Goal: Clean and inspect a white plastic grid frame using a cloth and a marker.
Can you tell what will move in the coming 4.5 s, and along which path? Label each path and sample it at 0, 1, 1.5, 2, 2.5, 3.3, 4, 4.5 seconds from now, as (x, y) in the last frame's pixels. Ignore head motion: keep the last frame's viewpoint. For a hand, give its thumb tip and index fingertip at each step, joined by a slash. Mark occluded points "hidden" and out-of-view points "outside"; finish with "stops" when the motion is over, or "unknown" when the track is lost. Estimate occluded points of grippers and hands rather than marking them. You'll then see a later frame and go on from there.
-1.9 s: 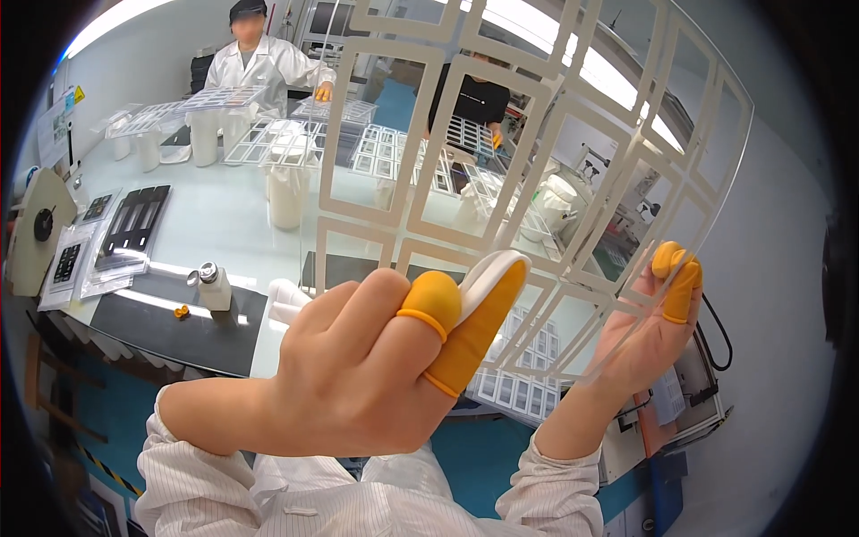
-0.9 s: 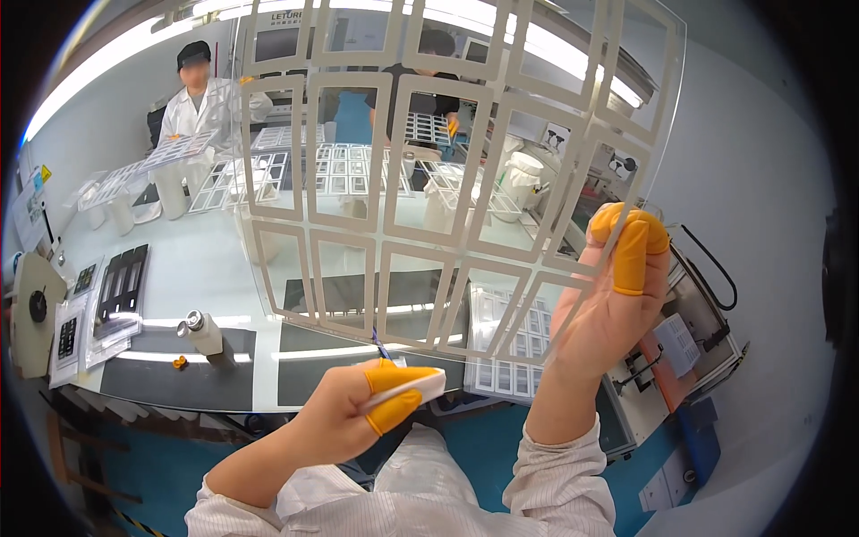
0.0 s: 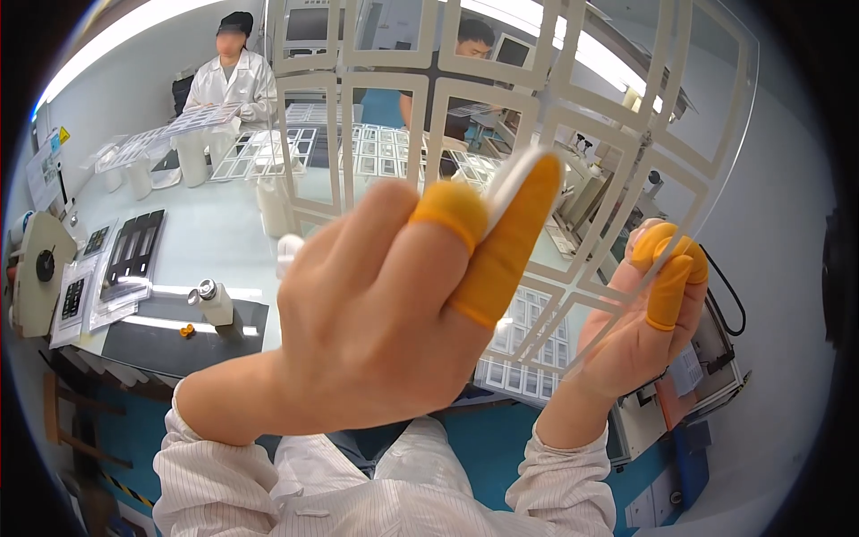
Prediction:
clear sheet with white grid frames: (490, 154) (479, 174) (453, 181) (428, 172) (360, 205) (324, 233) (299, 216) (303, 246)
white cleaning cloth: (507, 181) (487, 203) (448, 317) (398, 362) (347, 358) (326, 360) (310, 345) (310, 369)
blue marker: (392, 313) (392, 313) (392, 313) (392, 313) (392, 313) (359, 371) (364, 381) (383, 265)
blue marker cap: (387, 311) (387, 311) (387, 311) (387, 311) (387, 311) (344, 360) (316, 349) hidden
left hand: (453, 252)/(498, 195) (444, 261)/(468, 210) (432, 351)/(440, 326) (411, 369)/(418, 354) (354, 349)/(354, 327) (324, 338)/(333, 331) (308, 325)/(317, 331) (321, 360)/(320, 356)
right hand: (686, 277)/(678, 244) (681, 278)/(672, 242) (661, 269)/(656, 240) (622, 246)/(623, 225) (495, 230)/(485, 222) (371, 384)/(373, 373) (369, 394)/(376, 388) (393, 295)/(410, 303)

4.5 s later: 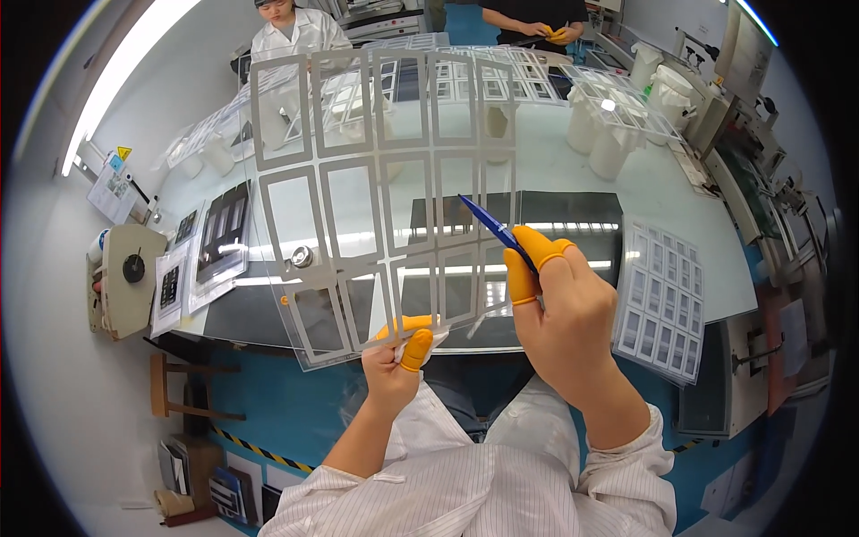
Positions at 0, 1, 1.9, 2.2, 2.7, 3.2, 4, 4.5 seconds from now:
clear sheet with white grid frames: (396, 201) (409, 151) (397, 174) (405, 155) (418, 207) (423, 213) (395, 181) (400, 182)
white cleaning cloth: (416, 349) (429, 376) (435, 386) (439, 389) (449, 389) (451, 392) (421, 374) (428, 373)
left hand: (429, 339)/(429, 332) (423, 369)/(433, 349) (430, 373)/(442, 355) (430, 378)/(445, 360) (443, 378)/(457, 361) (446, 383)/(461, 365) (423, 363)/(427, 351) (428, 365)/(435, 352)
right hand: (517, 266)/(540, 277) (762, 161)/(748, 131) unknown

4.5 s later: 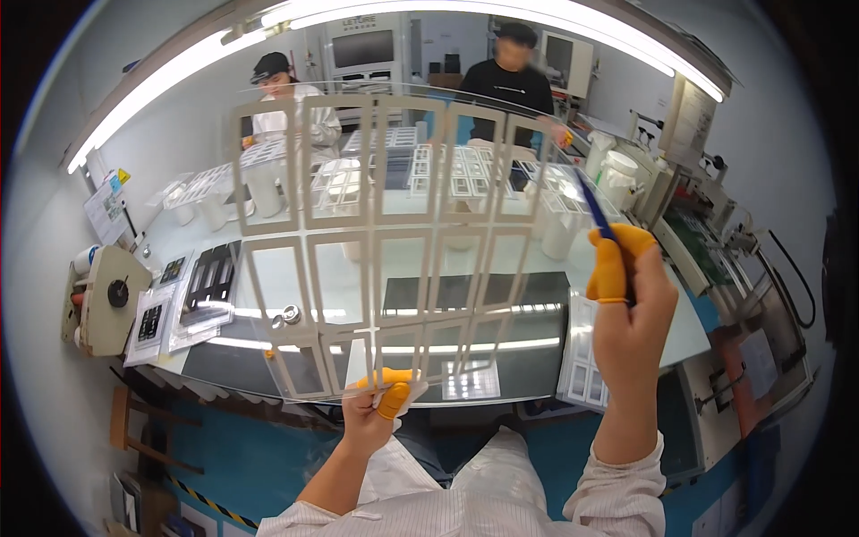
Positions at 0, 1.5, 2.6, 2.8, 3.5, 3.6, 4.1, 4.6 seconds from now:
clear sheet with white grid frames: (389, 255) (492, 219) (490, 243) (489, 242) (470, 281) (468, 280) (473, 282) (508, 262)
white cleaning cloth: (403, 399) (448, 400) (463, 413) (452, 378) (403, 297) (394, 292) (383, 239) (290, 315)
blue marker: (597, 215) (709, 211) (740, 237) (744, 237) (715, 225) (714, 226) (724, 233) (756, 259)
blue marker cap: hidden hidden hidden hidden hidden (405, 342) (394, 318) (348, 330)
left hand: (403, 392)/(408, 383) (455, 405)/(463, 391) (471, 421)/(475, 404) (456, 390)/(460, 370) (372, 250)/(448, 228) (344, 244)/(421, 218) (319, 229)/(370, 205) (301, 317)/(279, 263)
right hand: (600, 255)/(600, 242) (678, 227)/(673, 210) (697, 250)/(683, 223) (704, 250)/(691, 225) (676, 251)/(660, 225) (676, 253)/(662, 226) (686, 259)/(671, 229) (714, 268)/(706, 242)

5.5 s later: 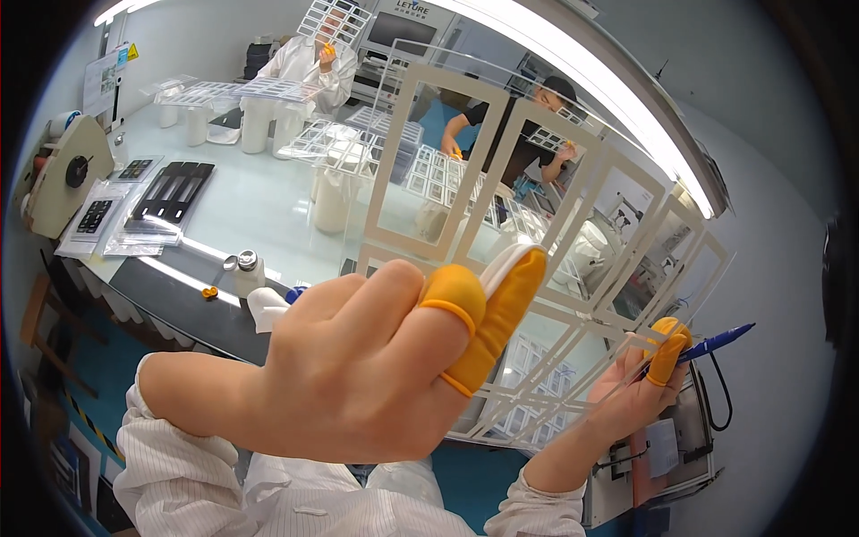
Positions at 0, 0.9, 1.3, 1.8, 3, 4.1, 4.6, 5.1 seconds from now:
clear sheet with white grid frames: (523, 282) (550, 281) (537, 281) (607, 250) (567, 228) (376, 179) (449, 238) (354, 244)
white cleaning cloth: (499, 266) (542, 84) (395, 132) (387, 229) (483, 364) (307, 318) (363, 366) (305, 374)
blue marker: (709, 345) (715, 345) (713, 332) (748, 288) (738, 248) (393, 385) (380, 393) (387, 362)
blue marker cap: (295, 294) hidden hidden hidden hidden (330, 328) (369, 373) (377, 349)
left hand: (476, 326)/(483, 284) (502, 179)/(527, 130) (369, 197)/(405, 133) (351, 256)/(371, 203) (490, 369)/(472, 362) (287, 246)/(295, 288) (344, 303)/(367, 318) (277, 332)/(293, 325)
right hand: (672, 348)/(675, 326) (679, 352)/(680, 331) (686, 331)/(680, 315) (733, 281)/(717, 301) (709, 234)/(690, 236) (403, 403)/(408, 386) (405, 414)/(414, 395) (403, 379)/(404, 374)

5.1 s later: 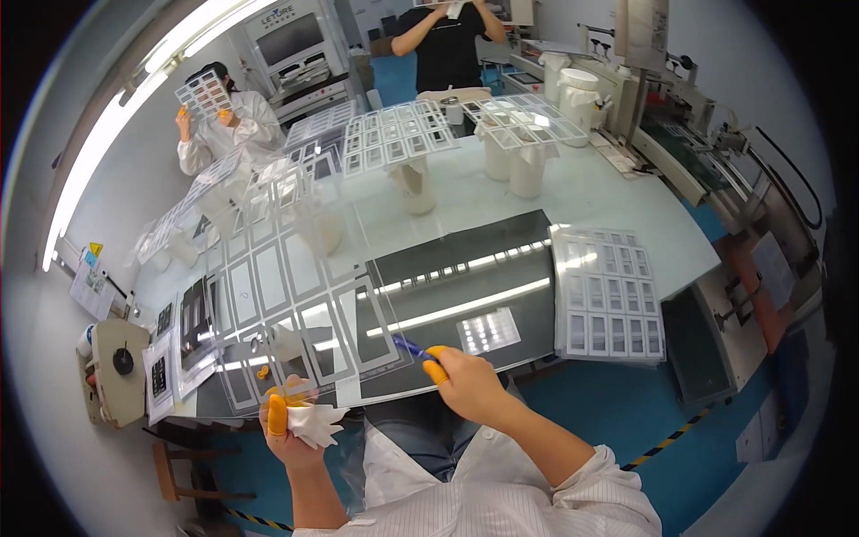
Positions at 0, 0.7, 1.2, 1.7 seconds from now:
clear sheet with white grid frames: (289, 289) (215, 319) (213, 322) (253, 187)
white cleaning cloth: (314, 423) (260, 423) (246, 397) (267, 237)
blue marker: (419, 352) (453, 317) stops
blue marker cap: (404, 344) (443, 300) stops
second clear sheet with white grid frames: (264, 194) (264, 194) (261, 193) (257, 168)
left hand: (272, 402)/(280, 390) (230, 415)/(234, 408) (221, 385)/(226, 378) (252, 211)/(261, 213)
right hand: (433, 366)/(436, 357) (308, 219)/(307, 221) (306, 162)/(301, 168) (301, 156)/(296, 161)

